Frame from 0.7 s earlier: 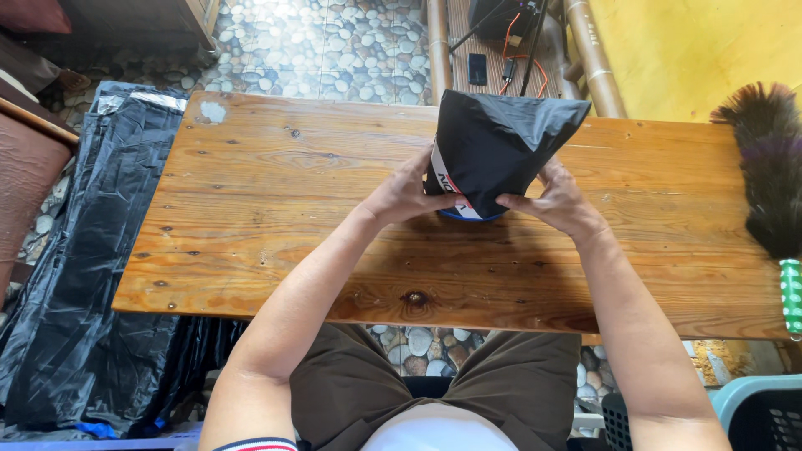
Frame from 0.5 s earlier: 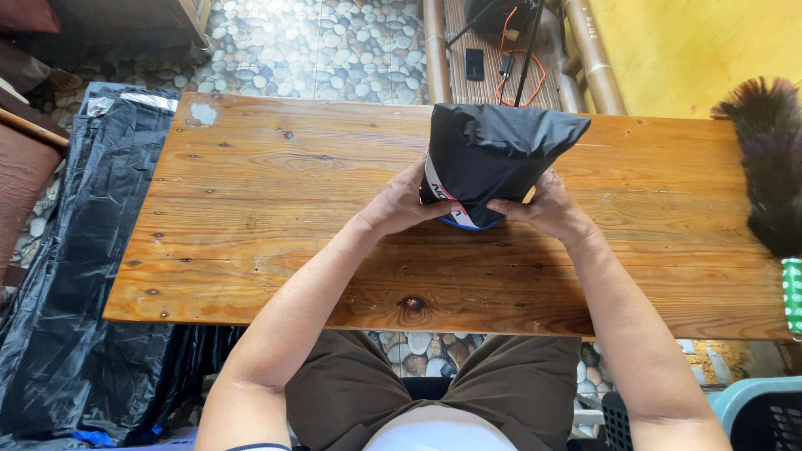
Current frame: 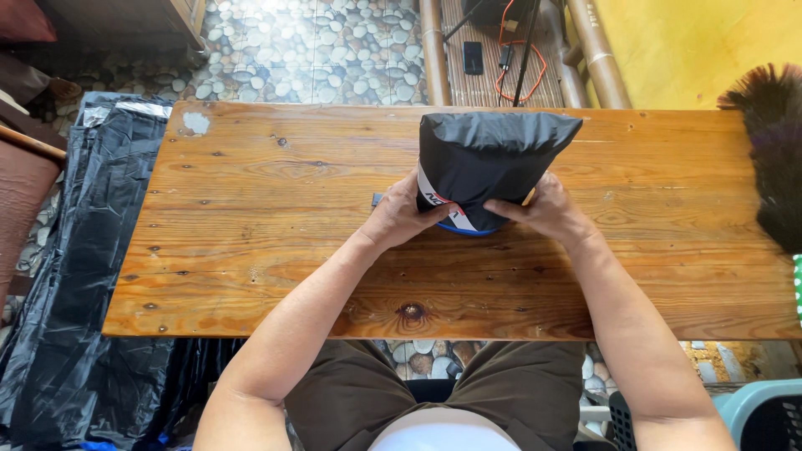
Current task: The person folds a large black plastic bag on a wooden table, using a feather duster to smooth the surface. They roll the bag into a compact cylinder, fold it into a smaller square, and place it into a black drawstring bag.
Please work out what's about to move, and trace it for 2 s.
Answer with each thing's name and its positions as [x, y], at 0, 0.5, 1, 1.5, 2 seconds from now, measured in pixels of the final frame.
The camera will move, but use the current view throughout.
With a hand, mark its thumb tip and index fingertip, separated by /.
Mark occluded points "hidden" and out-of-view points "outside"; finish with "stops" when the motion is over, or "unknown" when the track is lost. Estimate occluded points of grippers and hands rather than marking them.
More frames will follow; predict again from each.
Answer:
black drawstring bag with blue trim: [486, 168] [487, 172] [487, 174] [488, 174] [454, 144]
left hand: [461, 209]/[447, 176] [462, 215]/[446, 160] [474, 192]/[453, 156] [466, 189]/[453, 161] [441, 155]/[424, 133]
right hand: [503, 211]/[510, 168] [493, 187]/[504, 157] [495, 187]/[506, 158] [486, 206]/[499, 176] [476, 208]/[492, 152]

